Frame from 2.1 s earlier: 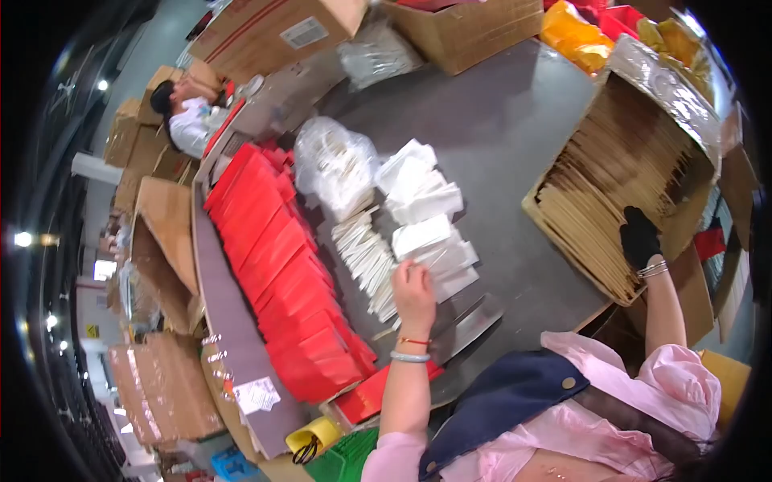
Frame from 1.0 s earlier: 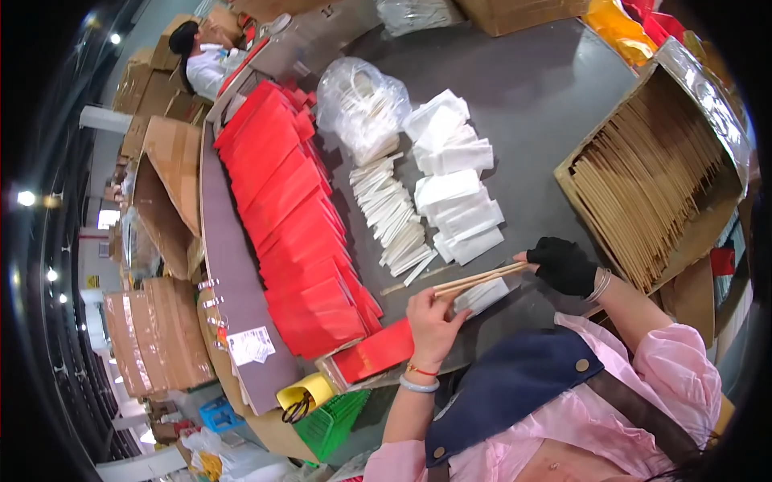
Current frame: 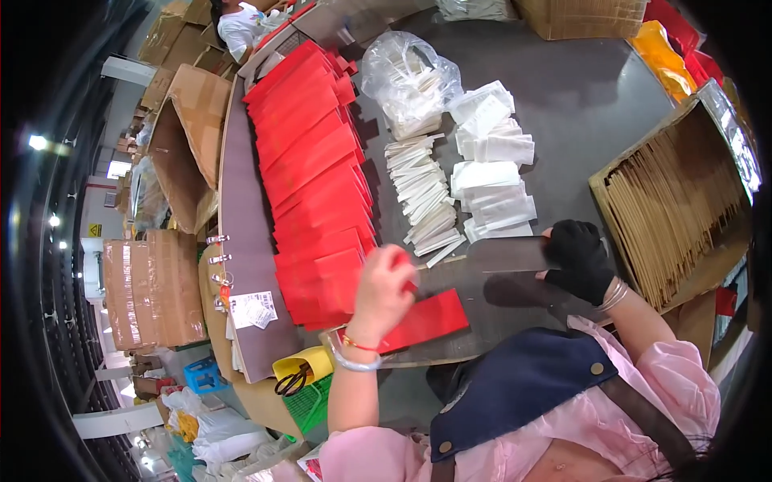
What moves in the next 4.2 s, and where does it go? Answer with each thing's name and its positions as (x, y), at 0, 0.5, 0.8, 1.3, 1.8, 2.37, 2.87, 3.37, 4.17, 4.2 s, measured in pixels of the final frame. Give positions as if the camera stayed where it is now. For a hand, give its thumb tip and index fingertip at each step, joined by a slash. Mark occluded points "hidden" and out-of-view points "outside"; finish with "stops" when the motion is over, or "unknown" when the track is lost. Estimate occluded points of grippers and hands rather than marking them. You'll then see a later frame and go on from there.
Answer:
metal guide scoop: (516, 254) (512, 286) (487, 297) (510, 288) (510, 288) (510, 288) (510, 288) (506, 283) (491, 291) (487, 294)
pair of wooden chopsticks: hidden hidden hidden hidden hidden (555, 246) (506, 278) hidden hidden hidden
folded white napkin: hidden hidden hidden (505, 236) (509, 233) (501, 286) (498, 290) hidden hidden hidden
red paper sleeve: (344, 277) (331, 301) (331, 301) (331, 301) hidden hidden hidden hidden hidden hidden
red paper sleeve: (413, 323) (413, 323) (413, 323) (413, 323) (413, 323) (401, 324) (404, 325) (392, 319) (342, 288) (342, 288)
left hand: (407, 288)/(414, 273) (464, 305)/(420, 283) (454, 280)/(432, 261) (486, 231)/(482, 223) (493, 225)/(488, 217) (474, 306)/(463, 283) (483, 315)/(469, 280) (459, 313)/(466, 294) (473, 300)/(433, 272) (469, 298)/(433, 270)
right hand: (541, 284)/(544, 245) (530, 303)/(527, 265) (505, 307)/(499, 267) (666, 241)/(669, 233) (658, 244)/(662, 240) (606, 253)/(599, 240) (532, 270)/(532, 263) (528, 299)/(524, 262) (502, 314)/(494, 275) (498, 315)/(489, 275)

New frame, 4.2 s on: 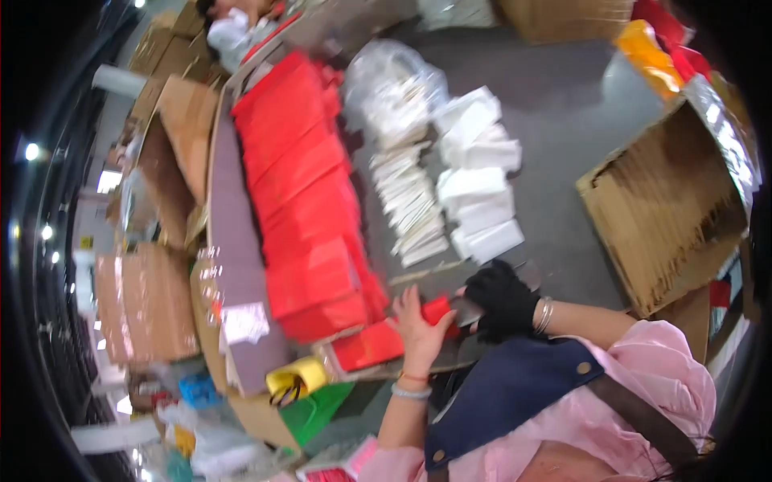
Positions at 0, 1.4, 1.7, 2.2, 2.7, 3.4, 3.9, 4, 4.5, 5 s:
metal guide scoop: (467, 308) (483, 301) (483, 301) (483, 301) (483, 301) (483, 301) (479, 303) (484, 301) (496, 295) (484, 303)
folded white napkin: hidden (477, 248) (468, 249) (471, 252) (470, 258) (468, 308) hidden hidden hidden hidden
red paper sleeve: (381, 341) (381, 341) (381, 341) (381, 341) (381, 341) (381, 350) (390, 347) (387, 347) (313, 330) (313, 330)
left hand: (450, 314)/(412, 289) (463, 268)/(458, 264) (461, 270)/(453, 249) (458, 269)/(452, 250) (462, 284)/(456, 271) (455, 339)/(439, 306) (465, 325)/(467, 299) (453, 327)/(457, 311) (447, 322)/(400, 302) (418, 290)/(408, 283)
right hand: (480, 329)/(467, 290) (619, 199)/(639, 181) (676, 205)/(678, 200) (667, 223)/(667, 221) (653, 236)/(656, 225) (525, 289)/(517, 281) (486, 321)/(480, 288) (503, 316)/(495, 278) (514, 312)/(512, 272) (519, 285)/(514, 250)

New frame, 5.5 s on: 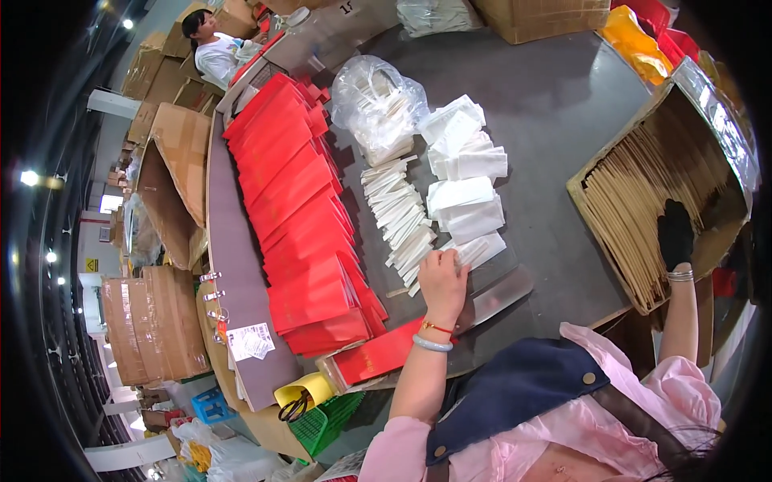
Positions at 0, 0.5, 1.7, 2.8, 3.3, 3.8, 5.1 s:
pair of wooden chopsticks: hidden hidden hidden hidden (639, 178) (500, 294) hidden
folded white napkin: (479, 251) (490, 301) hidden hidden hidden hidden hidden
folded white napkin: hidden hidden hidden (478, 235) (479, 285) (492, 300) hidden
red paper sleeve: (386, 351) (389, 349) (324, 329) hidden hidden hidden hidden
red paper sleeve: hidden hidden (385, 350) (385, 350) (385, 350) (391, 349) (327, 329)
left hand: (464, 263)/(458, 257) (470, 318)/(460, 297) (451, 319)/(407, 299) (452, 248)/(451, 246) (467, 309)/(466, 309) (471, 325)/(459, 303) (455, 321)/(414, 302)
right hand: (667, 218)/(671, 202) (569, 273)/(560, 260) (526, 303)/(526, 263) (673, 221)/(676, 205) (665, 217)/(667, 203) (548, 282)/(537, 272) (526, 306)/(521, 267)

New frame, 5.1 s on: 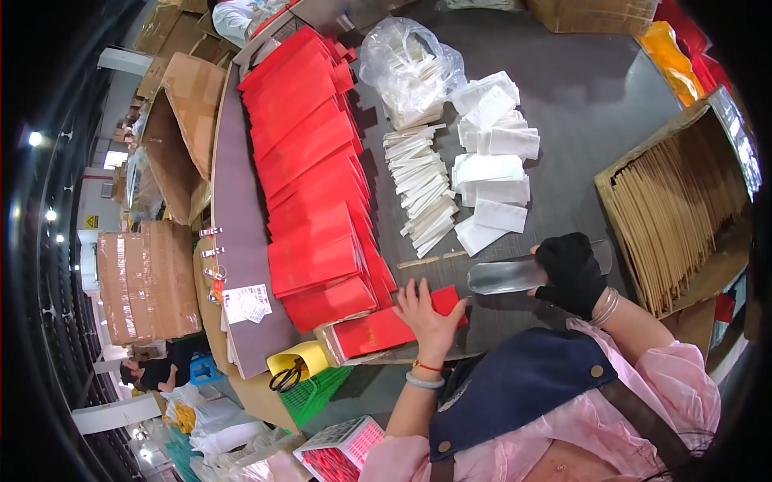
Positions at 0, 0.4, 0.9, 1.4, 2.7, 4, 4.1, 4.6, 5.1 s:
metal guide scoop: (521, 275) (478, 297) (505, 289) (505, 289) (505, 289) (505, 291) (479, 298) (504, 286) (504, 286)
folded white napkin: (499, 217) (499, 217) (499, 217) (499, 219) (495, 291) hidden hidden hidden hidden
red paper sleeve: (386, 328) (386, 328) (386, 328) (386, 328) (400, 323) (329, 302) hidden hidden hidden
left hand: (461, 303)/(421, 278) (460, 296)/(426, 270) (431, 245)/(426, 242) (479, 229)/(475, 226) (480, 319)/(467, 283) (464, 302)/(420, 279) (462, 299)/(424, 275) (425, 252)/(423, 252) (465, 253)/(459, 247)
right hand: (536, 295)/(537, 254) (482, 319)/(478, 280) (685, 230)/(693, 218) (685, 230)/(690, 222) (533, 282)/(527, 273) (513, 312)/(507, 274) (491, 316)/(484, 279) (685, 229)/(690, 218) (691, 230)/(695, 218)

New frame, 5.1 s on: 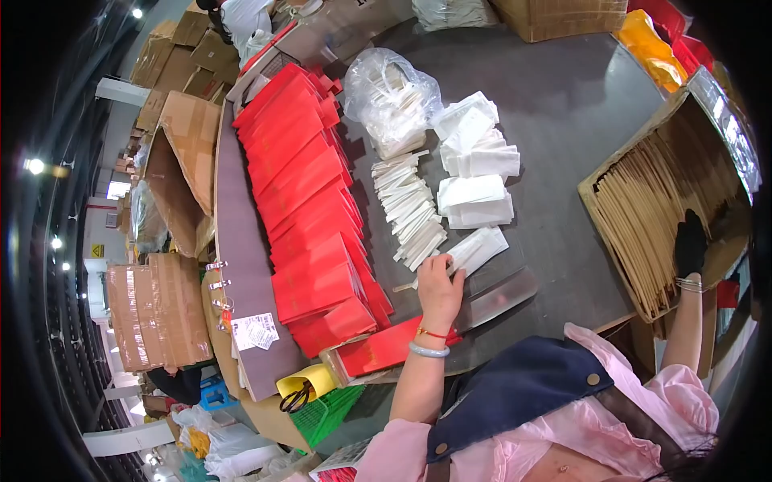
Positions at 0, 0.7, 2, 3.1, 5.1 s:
metal guide scoop: (497, 300) (497, 300) (507, 294) (477, 312) (498, 303)
folded white napkin: (475, 251) (491, 300) hidden hidden hidden
folded white napkin: hidden (478, 248) (478, 248) (478, 248) (490, 302)
red paper sleeve: (388, 345) (389, 345) (334, 326) hidden hidden
left hand: (458, 272)/(451, 267) (470, 327)/(455, 300) (459, 319)/(416, 299) (442, 298)/(417, 280) (480, 329)/(464, 296)
right hand: (685, 222)/(689, 209) (545, 285)/(537, 279) (530, 309)/(523, 272) (496, 315)/(489, 275) (530, 284)/(531, 277)

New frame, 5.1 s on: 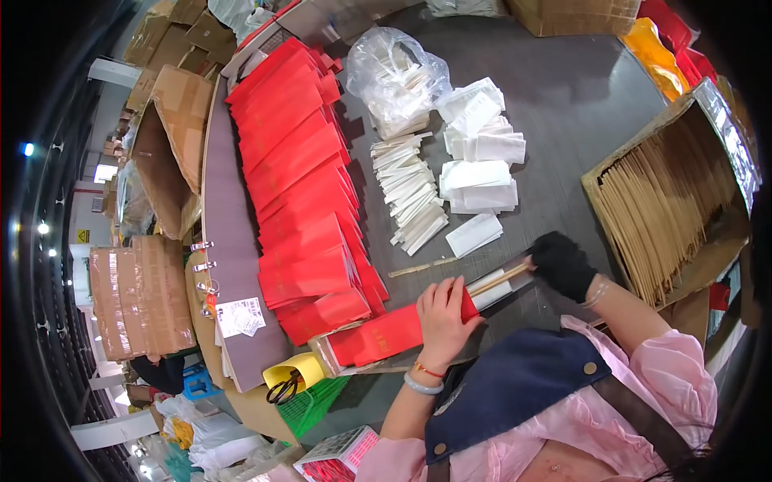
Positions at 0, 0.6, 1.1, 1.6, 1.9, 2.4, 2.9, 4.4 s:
metal guide scoop: (497, 290) (504, 252) (505, 285) (489, 291) (489, 291) (489, 291) (489, 291) (505, 254)
red paper sleeve: (393, 330) (329, 298) (322, 315) hidden hidden hidden hidden hidden
red paper sleeve: hidden (400, 326) (400, 326) (400, 326) (400, 326) (400, 326) (400, 326) (303, 280)
left hand: (477, 317)/(462, 281) (391, 292)/(395, 282) (452, 307)/(408, 284) (420, 253)/(411, 241) (413, 255)/(412, 254) (456, 249)/(448, 235) (457, 244)/(452, 235) (369, 280)/(362, 262)
right hand: (529, 272)/(530, 265) (533, 284)/(532, 243) (530, 301)/(523, 262) (562, 250)/(563, 216) (679, 223)/(681, 212) (677, 223)/(680, 211) (678, 217)/(677, 208) (531, 277)/(532, 236)

